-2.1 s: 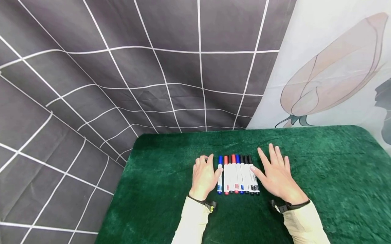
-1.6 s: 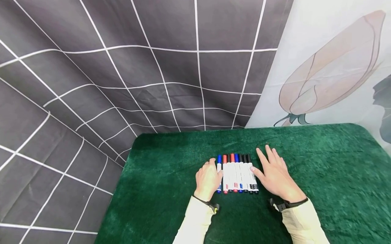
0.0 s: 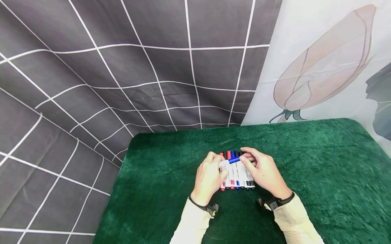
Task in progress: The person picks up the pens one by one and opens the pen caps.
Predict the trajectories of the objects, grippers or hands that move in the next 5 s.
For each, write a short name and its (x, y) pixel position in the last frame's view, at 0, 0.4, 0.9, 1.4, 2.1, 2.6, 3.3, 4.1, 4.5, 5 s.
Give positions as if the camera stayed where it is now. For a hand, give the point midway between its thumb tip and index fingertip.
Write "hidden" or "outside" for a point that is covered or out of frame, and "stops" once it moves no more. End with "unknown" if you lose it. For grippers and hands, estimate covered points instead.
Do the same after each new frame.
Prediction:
white marker with blue end: (223, 164) (225, 163) (229, 163) (231, 164) (231, 167) (230, 168) (229, 169) stops
blue marker cap: (234, 160) (236, 162) (243, 162) (240, 162) (238, 165) (238, 166) stops
left hand: (226, 164) (229, 163) (232, 162) (238, 165) (239, 168) (239, 167) (239, 168) (238, 173) (237, 175) (232, 177)
right hand: (245, 154) (242, 158) (242, 162) (244, 162) (241, 165) (240, 165) (239, 167) stops

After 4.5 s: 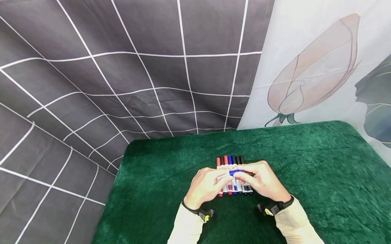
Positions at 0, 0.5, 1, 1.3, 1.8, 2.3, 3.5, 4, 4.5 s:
white marker with blue end: (225, 175) (224, 175) (224, 176) (223, 174) (221, 171) (221, 171) (198, 159) (187, 157) (177, 158)
blue marker cap: (235, 172) (234, 173) (235, 173) (235, 170) (233, 166) (235, 164) (258, 155) (269, 153) (278, 151)
left hand: (234, 179) (229, 182) (230, 181) (233, 178) (232, 173) (229, 174) (201, 160) (189, 157) (180, 158)
right hand: (236, 172) (236, 174) (236, 174) (236, 172) (236, 168) (237, 166) (261, 153) (269, 153) (281, 152)

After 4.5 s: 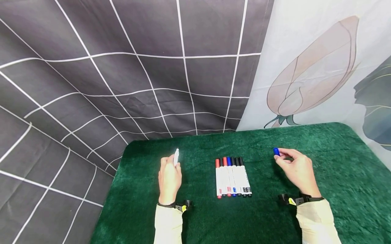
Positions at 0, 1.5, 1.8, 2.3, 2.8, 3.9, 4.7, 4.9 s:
white marker with blue end: (176, 159) (185, 166) (187, 167) (187, 168) (187, 168) (187, 174) stops
blue marker cap: (277, 152) (273, 160) (272, 161) (272, 161) (272, 161) hidden (273, 163) (273, 163)
white marker with red end: (219, 182) (219, 182) (219, 182) (219, 182) (219, 182) (219, 182) (215, 175) (213, 173)
left hand: (179, 160) (189, 169) (191, 171) (191, 173) (191, 172) (217, 170) (218, 178) (216, 174)
right hand: (281, 154) (278, 164) (276, 165) (276, 165) (276, 164) (270, 154) (245, 163) (243, 164)

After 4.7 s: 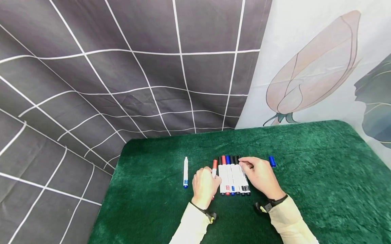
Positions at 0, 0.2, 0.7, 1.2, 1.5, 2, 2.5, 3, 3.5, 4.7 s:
white marker with red end: (214, 174) (212, 171) (217, 169) (221, 168) (222, 168) (225, 168) (226, 169) (227, 171) (228, 172) (226, 174)
red marker cap: (215, 164) (214, 161) (227, 163) (233, 165) (233, 167) (235, 166) (235, 167) (235, 169) (235, 170) (233, 172)
left hand: (216, 176) (215, 172) (221, 169) (225, 168) (226, 168) (228, 167) (231, 168) (234, 171) (235, 171) (232, 173)
right hand: (244, 162) (241, 163) (236, 164) (235, 165) (235, 165) (236, 167) (236, 168) (237, 169) (237, 169) (234, 171)

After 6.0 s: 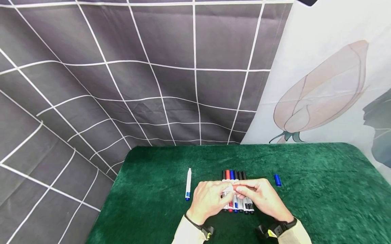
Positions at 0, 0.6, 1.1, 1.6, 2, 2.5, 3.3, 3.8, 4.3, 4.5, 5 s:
white marker with red end: (229, 188) (220, 184) (221, 184) (216, 176) (209, 169) (196, 167) (181, 171) (183, 174) stops
red marker cap: (238, 187) (254, 178) (263, 173) (268, 169) (277, 164) (286, 162) (284, 171) (283, 174) stops
left hand: (233, 194) (231, 185) (231, 185) (219, 178) (212, 170) (199, 167) (184, 175) (185, 180) stops
right hand: (238, 187) (252, 179) (260, 175) (267, 168) (276, 162) (289, 163) (290, 174) (289, 176) (288, 177) stops

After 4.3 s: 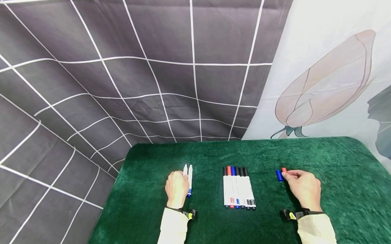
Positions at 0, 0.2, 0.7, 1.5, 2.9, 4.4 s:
white marker with red end: (185, 172) (185, 172) (186, 172) (187, 172) (186, 181) (186, 181)
white marker with black cap: (226, 188) (226, 188) (226, 188) (226, 188) (226, 188) (225, 174)
left hand: (187, 178) (187, 179) (188, 178) (188, 172) (225, 179) (226, 180)
right hand: (290, 174) (289, 174) (290, 176) (290, 175) (262, 170) (256, 172)

